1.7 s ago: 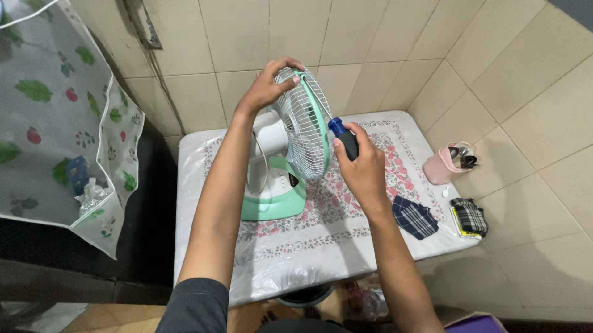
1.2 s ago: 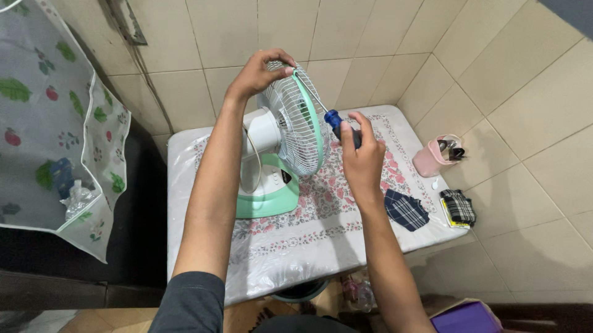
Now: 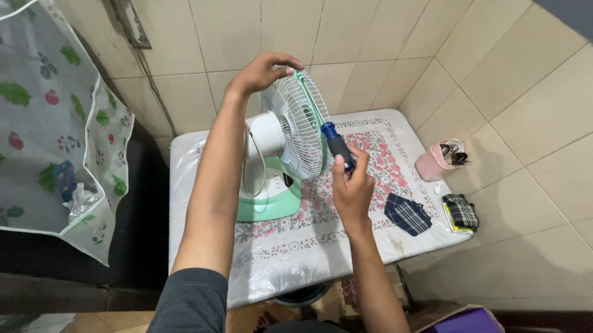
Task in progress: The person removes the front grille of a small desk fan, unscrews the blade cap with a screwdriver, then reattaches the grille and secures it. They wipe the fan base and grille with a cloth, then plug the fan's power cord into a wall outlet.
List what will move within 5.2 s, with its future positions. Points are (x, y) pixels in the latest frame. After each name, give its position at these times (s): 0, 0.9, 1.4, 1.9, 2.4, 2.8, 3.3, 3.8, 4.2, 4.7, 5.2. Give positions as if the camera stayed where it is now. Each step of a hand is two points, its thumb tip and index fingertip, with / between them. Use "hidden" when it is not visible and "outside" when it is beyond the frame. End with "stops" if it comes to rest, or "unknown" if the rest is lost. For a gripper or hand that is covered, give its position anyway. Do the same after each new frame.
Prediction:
blue and black screwdriver: (328, 129) (332, 123) (332, 123) (334, 120) (337, 121) (336, 120) (340, 119) (340, 121) (334, 126) stops
left hand: (295, 74)/(301, 69) (301, 80)/(302, 76) stops
right hand: (338, 157)/(347, 149) (340, 144)/(350, 138) (337, 147)/(351, 139) (344, 148)/(355, 137) (345, 145)/(357, 136) (345, 143)/(359, 134) (352, 136)/(363, 128) (351, 131)/(354, 131) (333, 135)/(341, 125) (334, 137)/(343, 125) (329, 141)/(343, 125)

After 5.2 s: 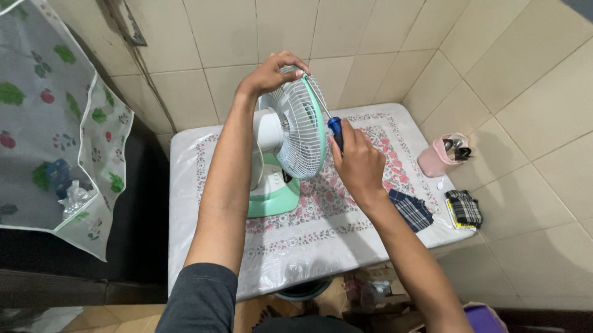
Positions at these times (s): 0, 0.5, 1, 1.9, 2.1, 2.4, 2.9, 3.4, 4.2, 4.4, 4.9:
blue and black screwdriver: (334, 122) (330, 123) (336, 122) (338, 126) (334, 126) (337, 125) (337, 118) (338, 122) (379, 162) (370, 204) (366, 221)
left hand: (303, 77)/(307, 74) (301, 76)/(305, 72) (302, 77)/(306, 73) (304, 76)/(306, 72) (303, 75)/(306, 71) (302, 76)/(304, 73) (302, 74)/(304, 71) (303, 75)/(305, 70) (309, 86)/(310, 69) (325, 110)/(316, 82) (330, 133)/(315, 96)
right hand: (329, 139)/(343, 122) (335, 133)/(345, 119) (339, 128)/(339, 124) (333, 143)/(349, 123) (337, 137)/(341, 134) (350, 128)/(348, 133) (338, 128)/(349, 119) (335, 141)/(344, 121) (379, 179)/(380, 170) (368, 212)/(375, 207) (363, 231)/(371, 225)

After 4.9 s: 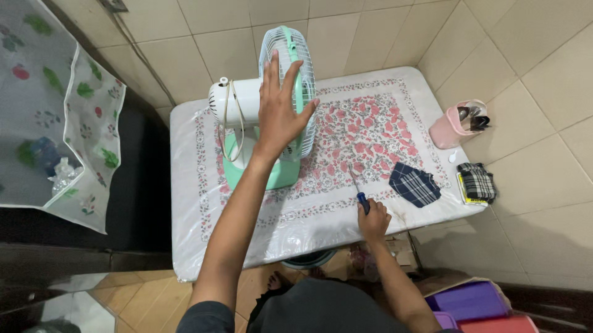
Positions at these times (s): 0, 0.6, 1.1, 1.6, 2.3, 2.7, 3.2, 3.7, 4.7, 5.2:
green and white desk fan: (274, 111) (270, 105) (268, 103) (262, 113) (270, 128) (283, 125) (283, 112) (286, 103) stops
blue and black screwdriver: (360, 196) (377, 189) (382, 185) stops
left hand: (317, 102)/(298, 61) (321, 130)/(286, 96) (300, 142)/(260, 114) (266, 155)/(226, 142) (197, 131)/(199, 112) (220, 142)/(211, 121) (230, 128)/(211, 108) (229, 105)/(224, 94) (227, 108)/(220, 96) (228, 111)/(219, 99)
right hand: (360, 206)/(369, 199) (373, 194)/(385, 185) (327, 45)/(322, 41) (316, 54)/(304, 52) (329, 138)/(341, 124) (351, 120)/(357, 103) (355, 94)/(346, 85) (354, 74)/(348, 67) (353, 77)/(346, 70) (353, 77)/(345, 74)

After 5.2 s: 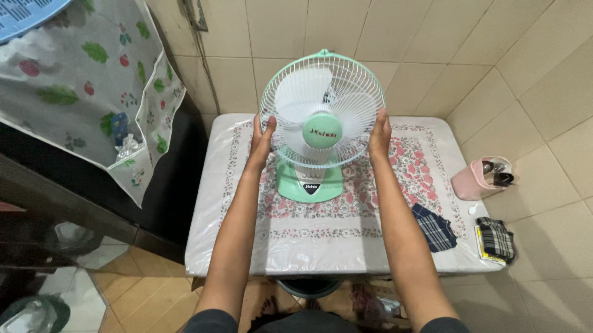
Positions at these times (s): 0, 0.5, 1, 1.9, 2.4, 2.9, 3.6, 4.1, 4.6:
navy plaid cloth: (435, 228) (435, 228) (435, 228) (435, 228) (435, 228) (435, 228) (429, 226) (424, 204) (356, 184)
left hand: (272, 118)/(265, 109) (278, 134)/(265, 116) (278, 134)/(260, 115) (283, 166)/(274, 160) (283, 171)/(277, 165) (280, 175)/(274, 167) (265, 214)/(264, 206) (259, 140)/(246, 125) (291, 119)/(266, 93)
right hand: (384, 111)/(377, 109) (387, 128)/(383, 124) (385, 128)/(381, 119) (335, 168)/(339, 169) (330, 169)/(335, 159) (344, 177)/(348, 171) (404, 218)/(419, 202) (437, 191)/(432, 192) (356, 167)/(359, 163)

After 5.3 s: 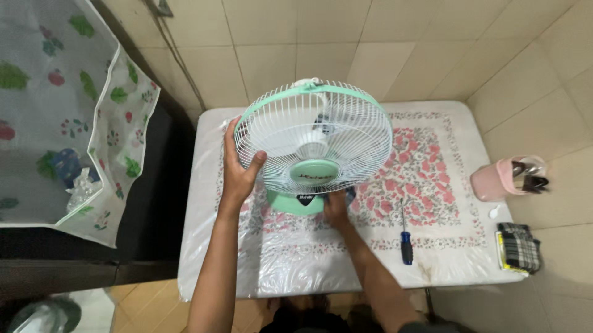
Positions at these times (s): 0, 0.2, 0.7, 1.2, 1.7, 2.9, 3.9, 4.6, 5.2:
green and white desk fan: (311, 148) (310, 141) (313, 137) (315, 138) (317, 137) (318, 135) (307, 141) (310, 135) (303, 144)
navy plaid cloth: (347, 195) (329, 197) (324, 203) (319, 209) (263, 194) hidden (393, 174) (260, 160) (382, 125)
left hand: (267, 151)/(238, 118) (266, 136)/(239, 106) (263, 131)/(239, 103) (264, 139)/(237, 110) (265, 139)/(237, 109) (264, 138)/(232, 107) (254, 139)/(232, 108) (229, 127)/(239, 110) (224, 134)/(236, 114)
right hand: (327, 198)/(323, 181) (326, 210)/(320, 190) (322, 150)/(322, 129) (318, 227)/(304, 206) (271, 207)/(255, 194) (268, 164)/(259, 149) (392, 178)/(392, 169) (258, 172)/(229, 164) (361, 132)/(387, 107)

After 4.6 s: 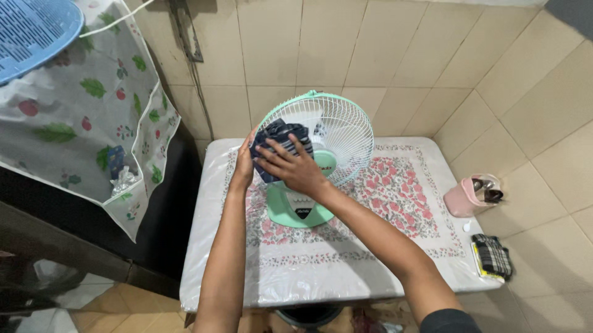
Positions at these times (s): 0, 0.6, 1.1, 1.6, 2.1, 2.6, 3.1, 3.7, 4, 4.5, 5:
navy plaid cloth: (283, 148) (367, 130) (305, 110) (310, 128) (330, 147) (279, 189) (368, 124) (272, 159) (303, 190) (361, 121) (318, 180)
right hand: (276, 166)/(256, 157) (352, 142)/(370, 120) (292, 136)/(273, 117) (294, 151)/(291, 128) (311, 158)/(314, 139) (281, 202)/(262, 193) (359, 137)/(373, 114) (266, 179)/(248, 168) (304, 199)/(283, 196) (343, 128)/(357, 107) (307, 197)/(293, 188)

